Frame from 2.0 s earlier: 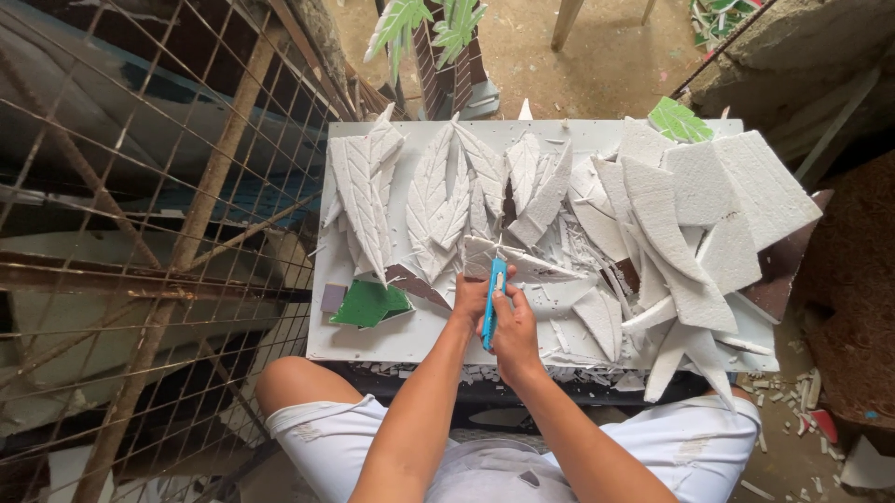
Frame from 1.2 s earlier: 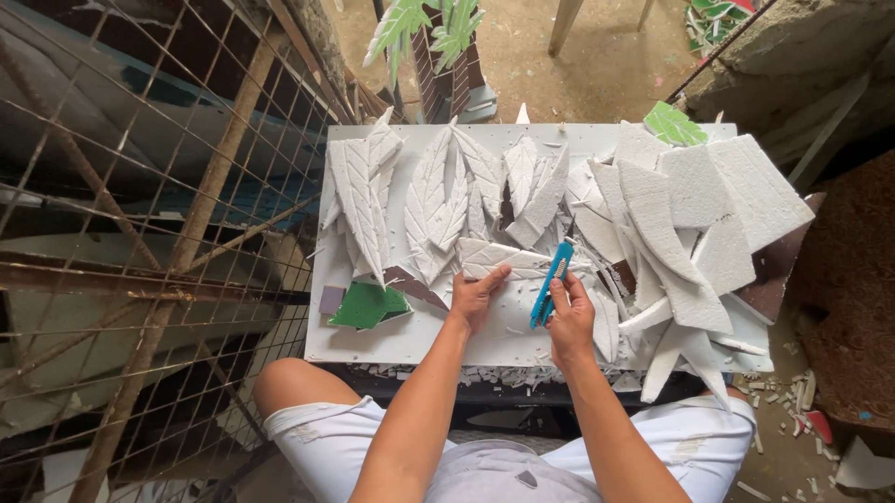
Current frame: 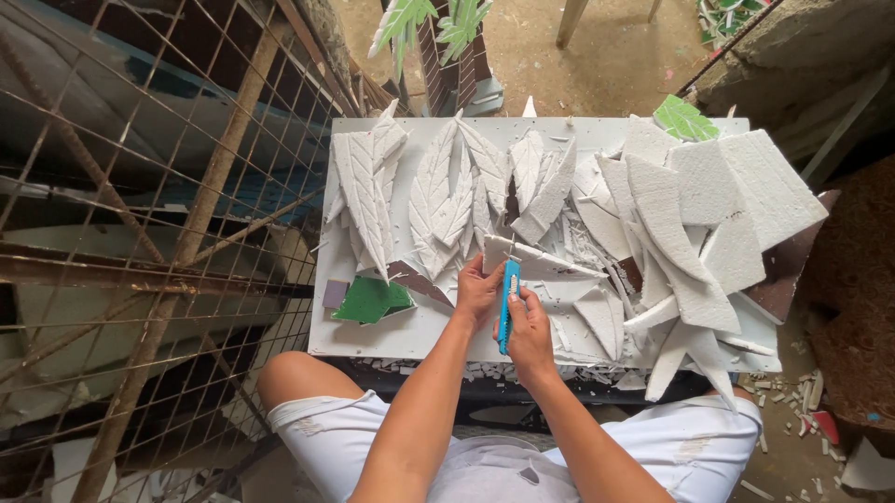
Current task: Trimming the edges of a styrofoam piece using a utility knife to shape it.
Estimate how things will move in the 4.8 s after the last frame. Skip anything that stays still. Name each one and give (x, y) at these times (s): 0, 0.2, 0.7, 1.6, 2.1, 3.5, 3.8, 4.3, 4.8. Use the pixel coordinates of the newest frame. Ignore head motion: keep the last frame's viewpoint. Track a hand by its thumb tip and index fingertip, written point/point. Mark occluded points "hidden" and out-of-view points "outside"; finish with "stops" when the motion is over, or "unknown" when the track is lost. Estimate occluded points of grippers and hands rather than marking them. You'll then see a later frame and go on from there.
blue utility knife: (508, 298) (506, 293) (501, 293) (529, 295) (533, 307) (537, 305) (538, 299) (589, 280) (583, 291)
broad carved styrofoam leaf: (537, 261) (538, 265) (538, 265) (532, 265) (515, 242) (360, 216) stops
narrow curved styrofoam leaf: (454, 205) (454, 205) (454, 205) (454, 205) (454, 205) (460, 203) (469, 212) (548, 279) (540, 267)
left hand: (512, 264)/(503, 256) (513, 264)/(505, 254) (520, 267)/(509, 259) (513, 262)/(500, 254) (488, 242)/(475, 234) (464, 235)/(442, 212) (467, 255)/(449, 228) (527, 308)/(498, 254) (505, 282)/(496, 268)
right hand: (513, 296)/(504, 290) (511, 290)/(503, 284) (505, 291)/(497, 285) (533, 297)/(536, 286) (513, 326)/(518, 328) (516, 315)/(514, 323) (520, 305)/(520, 313) (555, 275)/(571, 282) (568, 307)/(587, 290)

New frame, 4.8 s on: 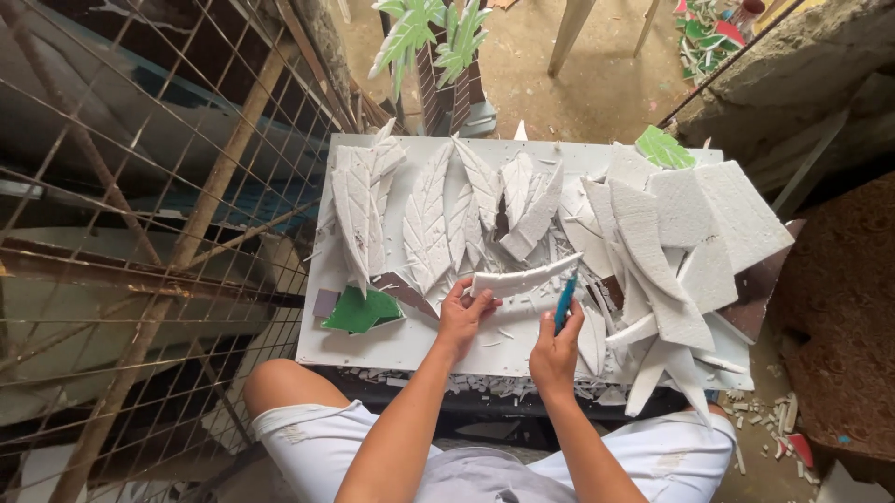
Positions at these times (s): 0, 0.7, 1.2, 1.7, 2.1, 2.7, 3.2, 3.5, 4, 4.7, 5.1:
blue utility knife: (565, 302) (519, 324) (504, 327) (502, 333) (496, 331) (492, 330) (488, 329) (484, 331) (481, 326) (538, 312) (515, 306)
narrow curved styrofoam leaf: (524, 278) (527, 281) (525, 277) (523, 278) (523, 277) (524, 276) (526, 280) (526, 281) (528, 282) (520, 287) (507, 285)
right hand: (550, 317)/(568, 302) (523, 333)/(514, 330) (506, 330)/(500, 336) (505, 335)/(501, 335) (498, 335)/(491, 336) (495, 331)/(485, 332) (491, 326)/(483, 329) (487, 330)/(479, 330) (485, 324)/(477, 328) (537, 314)/(532, 315) (516, 305)/(513, 305)

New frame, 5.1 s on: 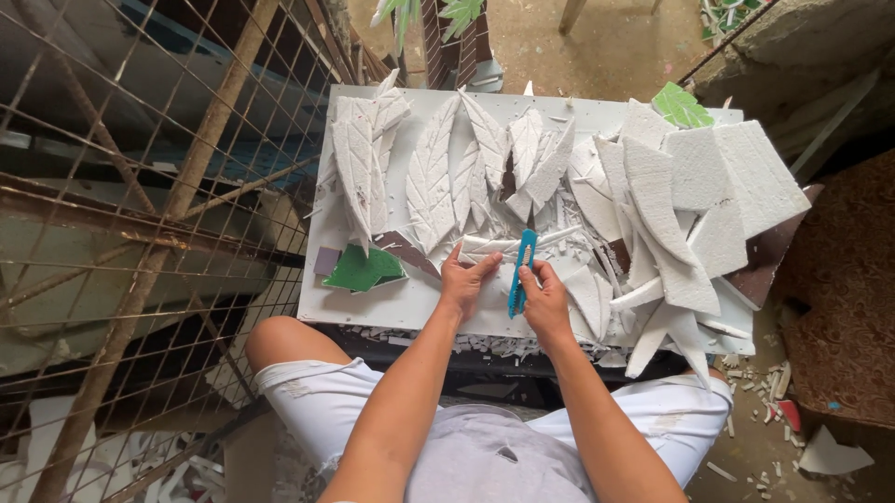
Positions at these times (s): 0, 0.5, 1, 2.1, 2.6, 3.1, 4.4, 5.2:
blue utility knife: (522, 268) (509, 298) (505, 296) (494, 290) (488, 282) (563, 244) (559, 258) (529, 284)
right hand: (522, 267)/(519, 267) (510, 297)/(504, 300) (506, 293)/(498, 296) (495, 286)/(488, 289) (489, 279)/(482, 283) (536, 249)/(559, 244) (557, 261)/(551, 256) (531, 291)/(520, 286)

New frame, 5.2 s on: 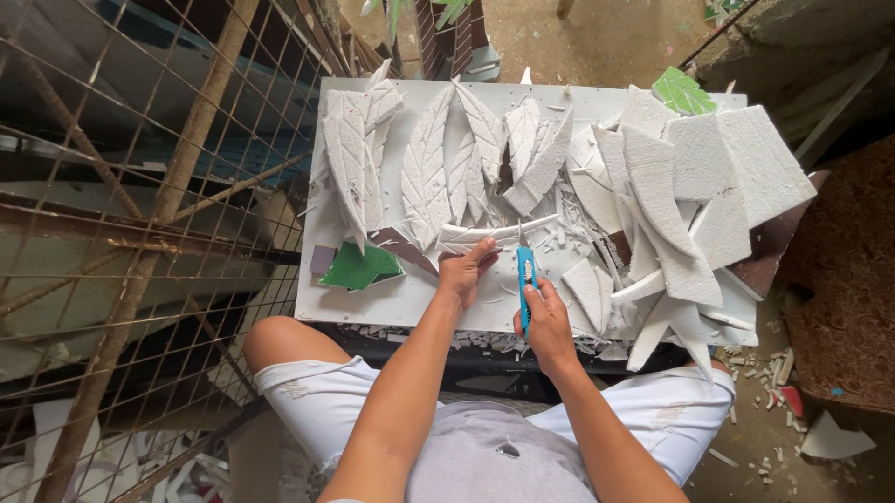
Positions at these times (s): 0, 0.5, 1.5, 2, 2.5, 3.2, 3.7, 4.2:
blue utility knife: (527, 279) (516, 270) (513, 273) (521, 270) (526, 261) (521, 265) (524, 270) (526, 260)
narrow curved styrofoam leaf: (496, 236) (495, 236) (495, 237) (495, 238) (494, 237) (479, 238) stops
right hand: (530, 286)/(519, 282) (524, 296)/(517, 266) (517, 300)/(511, 269) (524, 298)/(520, 266) (529, 286)/(524, 257) (527, 292)/(522, 261) (528, 297)/(522, 266) (530, 286)/(525, 254)

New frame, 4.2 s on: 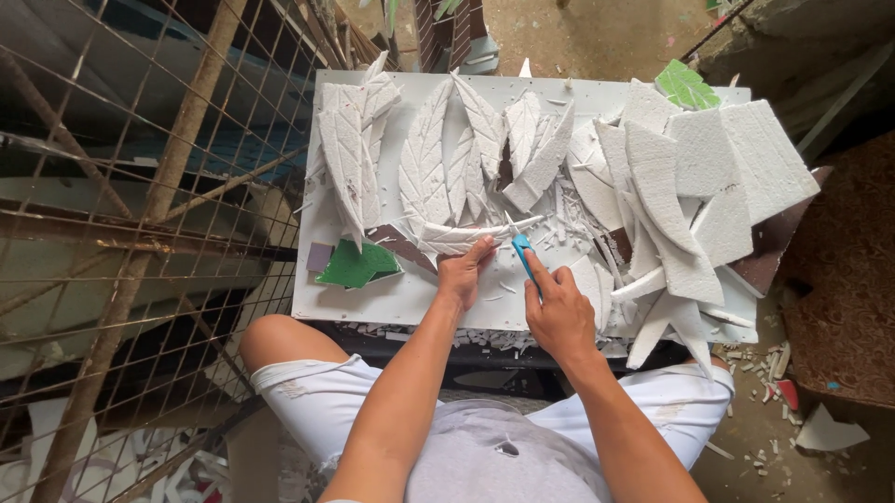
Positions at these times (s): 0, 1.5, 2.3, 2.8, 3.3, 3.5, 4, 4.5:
blue utility knife: (527, 258) (541, 261) (586, 265) (544, 260) (605, 270) (572, 239) (605, 197) (561, 246)
narrow curved styrofoam leaf: (477, 236) (473, 238) (469, 239) (471, 237) (469, 239) (469, 238) (516, 229) (492, 221)
left hand: (497, 241)/(487, 239) (501, 244)/(492, 241) (499, 241)/(492, 243) (499, 242)/(493, 243) (499, 244)/(492, 243) (502, 244)/(494, 242) (472, 229)/(478, 236) (492, 234)/(490, 228)
right hand: (531, 285)/(526, 253) (547, 289)/(540, 258) (589, 285)/(586, 253) (552, 281)/(545, 252) (599, 287)/(611, 254) (551, 253)/(565, 258) (573, 211)/(590, 211) (526, 259)/(544, 261)

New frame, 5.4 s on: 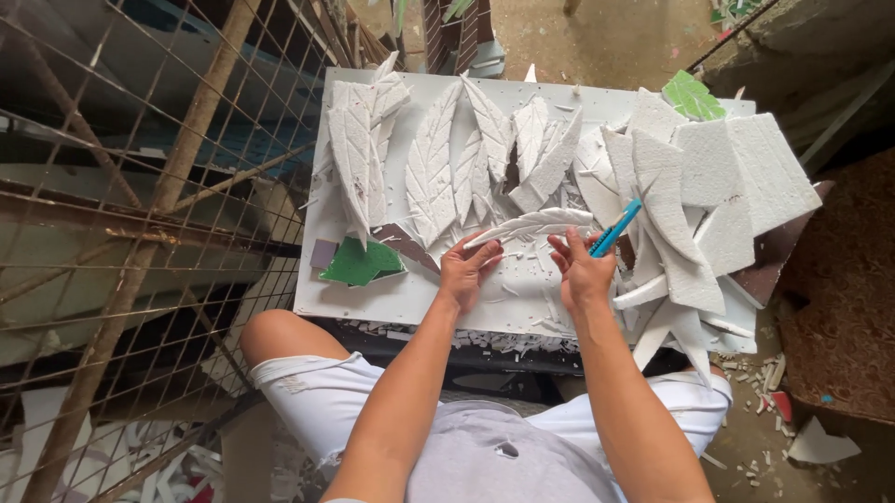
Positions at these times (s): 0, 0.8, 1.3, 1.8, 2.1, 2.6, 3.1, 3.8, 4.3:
blue utility knife: (614, 231) (511, 282) (501, 289) (498, 281) (496, 279) (490, 279) (484, 279) (514, 288) (512, 282)
narrow curved styrofoam leaf: (534, 224) (522, 234) (522, 236) (523, 237) (525, 239) (526, 239) (530, 242) (519, 238) (518, 238)
right hand: (569, 227)/(589, 236) (514, 290)/(506, 283) (503, 294)/(494, 288) (499, 284)/(492, 279) (497, 281)/(492, 277) (490, 282)/(484, 278) (484, 280)/(478, 277) (514, 292)/(509, 287) (514, 284)/(507, 282)

